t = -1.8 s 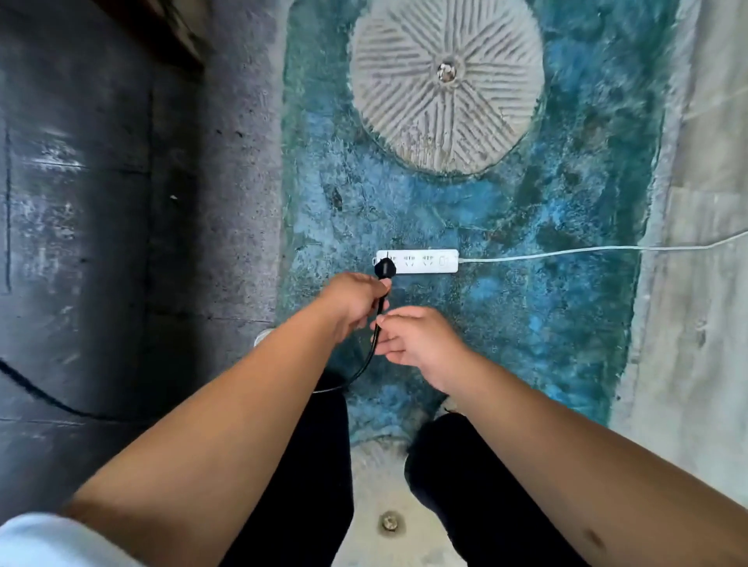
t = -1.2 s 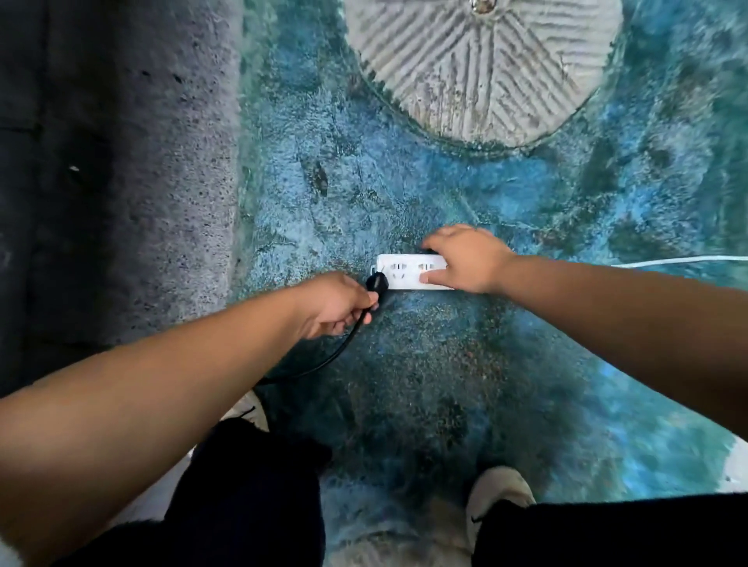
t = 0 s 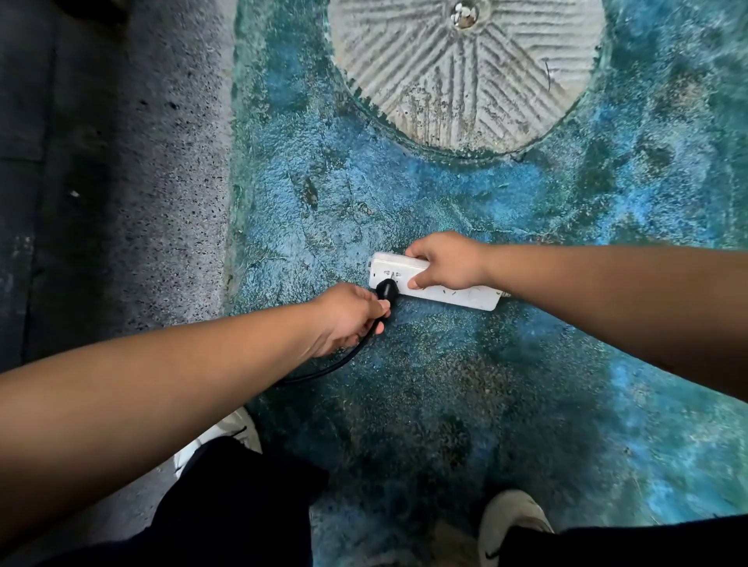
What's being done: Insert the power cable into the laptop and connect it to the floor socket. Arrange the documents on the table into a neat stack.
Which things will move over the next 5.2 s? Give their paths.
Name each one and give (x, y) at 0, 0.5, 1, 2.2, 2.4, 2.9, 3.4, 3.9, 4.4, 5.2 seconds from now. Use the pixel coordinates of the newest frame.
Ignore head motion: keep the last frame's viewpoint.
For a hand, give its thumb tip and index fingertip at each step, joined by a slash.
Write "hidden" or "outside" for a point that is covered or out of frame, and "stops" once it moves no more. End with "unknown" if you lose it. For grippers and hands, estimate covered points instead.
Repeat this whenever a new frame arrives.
black power cable plug: (387, 290) (390, 275) (381, 258) (373, 282) (372, 282) (377, 273) (385, 265) (385, 265) (385, 265) hidden
white power strip: (435, 282) (437, 271) (433, 263) (419, 281) (413, 278) (418, 272) (427, 270) stops
left hand: (384, 307)/(385, 317) (385, 292)/(389, 302) (379, 274)/(380, 280) (377, 284)/(371, 304) (373, 285)/(368, 308) (402, 211)/(381, 165) (407, 185)/(379, 111) (481, 110)/outside unknown
right hand: (409, 286)/(410, 276) (410, 275)/(412, 264) (406, 265)/(407, 261) (393, 283)/(393, 277) (390, 281)/(386, 274) (384, 267)/(395, 211) (402, 206)/(437, 128) (498, 133)/outside unknown

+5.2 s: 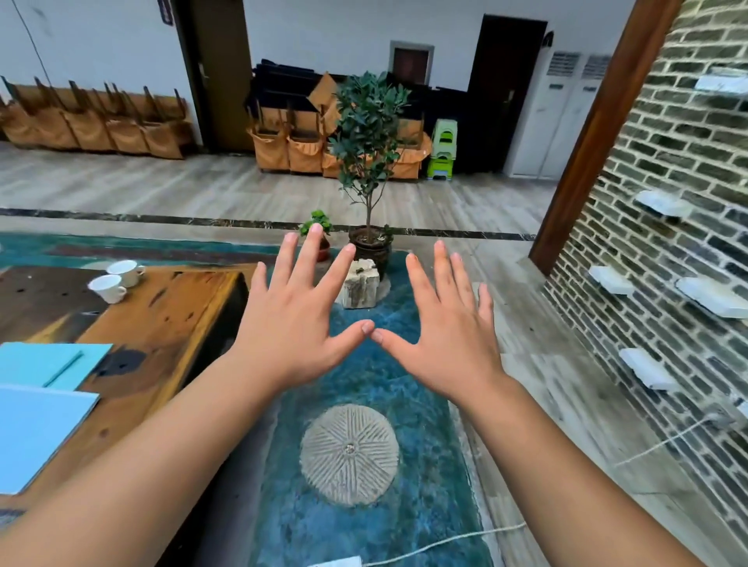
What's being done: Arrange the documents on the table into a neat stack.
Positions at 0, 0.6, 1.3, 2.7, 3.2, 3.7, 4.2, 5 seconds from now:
light blue booklet: (29, 433) (29, 433) (29, 433) (29, 433) (29, 433) (29, 433) (29, 433) outside
left hand: (370, 320)/(347, 242) (353, 306)/(334, 250) (350, 259)/(338, 222) (275, 218)/(247, 200) (162, 281)/(109, 280) (127, 309)/(72, 315) (82, 353)/(36, 368) (26, 392)/(24, 418)
right hand: (372, 327)/(414, 252) (380, 301)/(409, 251) (365, 260)/(386, 231) (287, 218)/(281, 200) (173, 275)/(149, 254) (131, 305)/(100, 300) (79, 355)/(61, 357) (40, 394)/(27, 395)

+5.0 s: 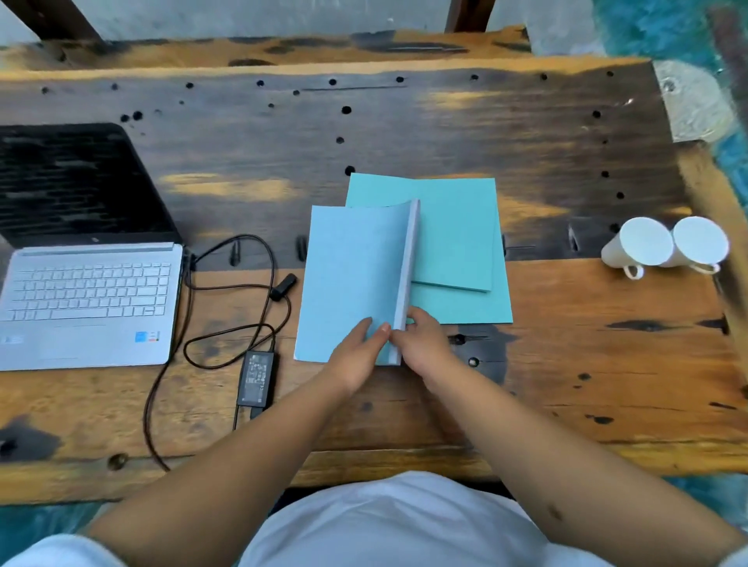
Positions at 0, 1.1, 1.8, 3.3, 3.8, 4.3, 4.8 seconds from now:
light blue booklet: (356, 282) (372, 323) (367, 345) (373, 360) stops
teal booklet: (442, 233) (442, 233) (422, 230) (514, 235) (459, 264) (423, 305) (414, 340)
left hand: (385, 323)/(369, 316) (333, 359)/(333, 348) (322, 373)/(309, 350) (330, 412)/(314, 364) (421, 314)/(420, 306) (369, 318)/(367, 287) (358, 341)/(350, 318)
right hand: (390, 332)/(388, 316) (416, 357)/(408, 343) (470, 282)/(482, 277) (559, 294)/(562, 274) (473, 369)/(487, 350) (515, 341)/(470, 330) (458, 374)/(448, 333)

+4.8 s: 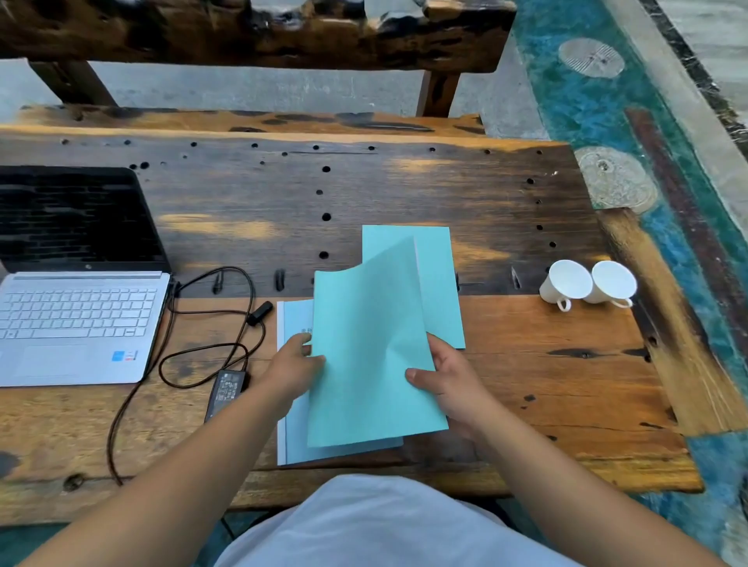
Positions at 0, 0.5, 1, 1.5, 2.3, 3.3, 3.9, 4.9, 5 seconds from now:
teal booklet: (372, 351) (347, 334) (346, 354) (355, 333) (348, 350) (334, 387) (324, 413) stops
teal booklet: (430, 281) (430, 281) (430, 281) (430, 281) (430, 281) (430, 281) (430, 281) (455, 213) (463, 212)
left hand: (323, 354)/(317, 335) (338, 348)/(347, 326) (305, 368)/(319, 333) (308, 291)/(292, 253) (298, 329)/(304, 331) (289, 380)/(281, 368) (384, 305)/(366, 288) (403, 287)/(388, 277) (410, 288)/(399, 275)
right hand: (405, 375)/(397, 339) (341, 400)/(347, 348) (391, 371)/(388, 353) (399, 346)/(393, 323) (457, 289)/(404, 322) (383, 367)/(380, 364) (453, 327)/(460, 317) (459, 298)/(472, 297) (468, 296)/(481, 296)

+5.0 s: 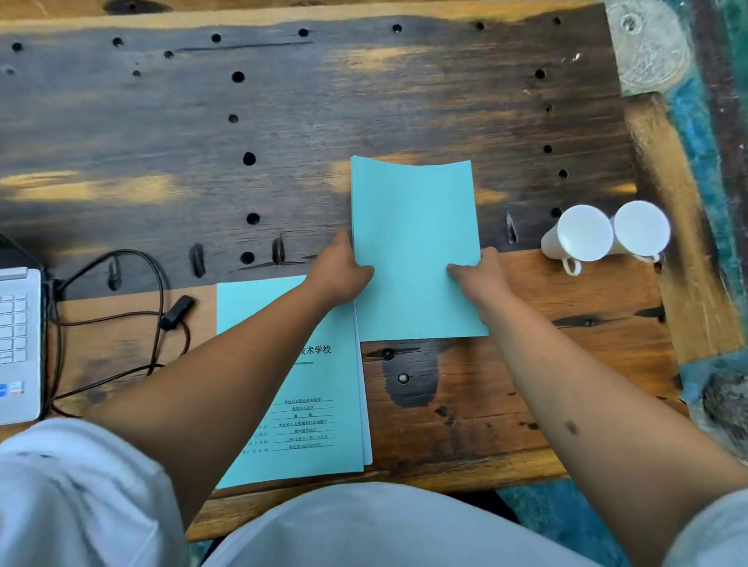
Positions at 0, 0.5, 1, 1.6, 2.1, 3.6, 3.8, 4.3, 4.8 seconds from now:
teal booklet: (417, 249) (412, 246) (299, 435) outside outside (211, 513) (190, 523) (237, 453) (240, 426)
left hand: (370, 264)/(355, 243) (364, 264)/(366, 230) (271, 375)/(273, 338) (271, 438)/(289, 391) (199, 463)/(220, 391) (174, 379)/(195, 370) (205, 396)/(214, 385) (233, 415)/(227, 394) (241, 397)/(225, 378)
right hand: (447, 264)/(465, 260) (449, 269)/(461, 265) (384, 356)/(373, 342) (219, 534)/(241, 399) (332, 432)/(323, 395) (446, 373)/(337, 394) (316, 403)/(310, 375) (335, 392)/(329, 371) (337, 386)/(354, 360)

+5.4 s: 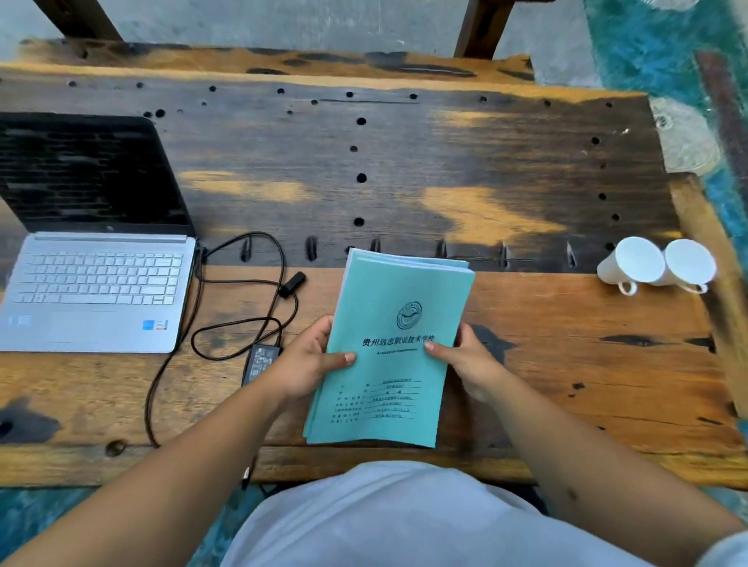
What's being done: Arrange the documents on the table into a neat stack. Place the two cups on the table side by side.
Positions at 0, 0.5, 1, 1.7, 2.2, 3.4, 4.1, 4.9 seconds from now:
light blue booklet: (395, 339) (390, 306) (389, 291) hidden hidden hidden hidden hidden
teal booklet: (392, 345) (377, 362) (375, 337) hidden hidden hidden hidden hidden
teal booklet: (387, 352) (390, 352) (387, 342) (372, 321) (359, 312) (353, 312) (354, 321) (354, 321)
left hand: (355, 359)/(354, 334) (319, 367)/(324, 336) (322, 365)/(323, 329) (329, 316)/(328, 310) (308, 310)/(302, 296) (331, 361)/(305, 320) (354, 396)/(324, 315) outside/(731, 521)
right hand: (420, 346)/(433, 327) (429, 369)/(434, 341) (421, 373)/(425, 349) (406, 326)/(402, 315) (403, 318)/(410, 309) (393, 357)/(413, 321) (391, 400)/(428, 318) outside

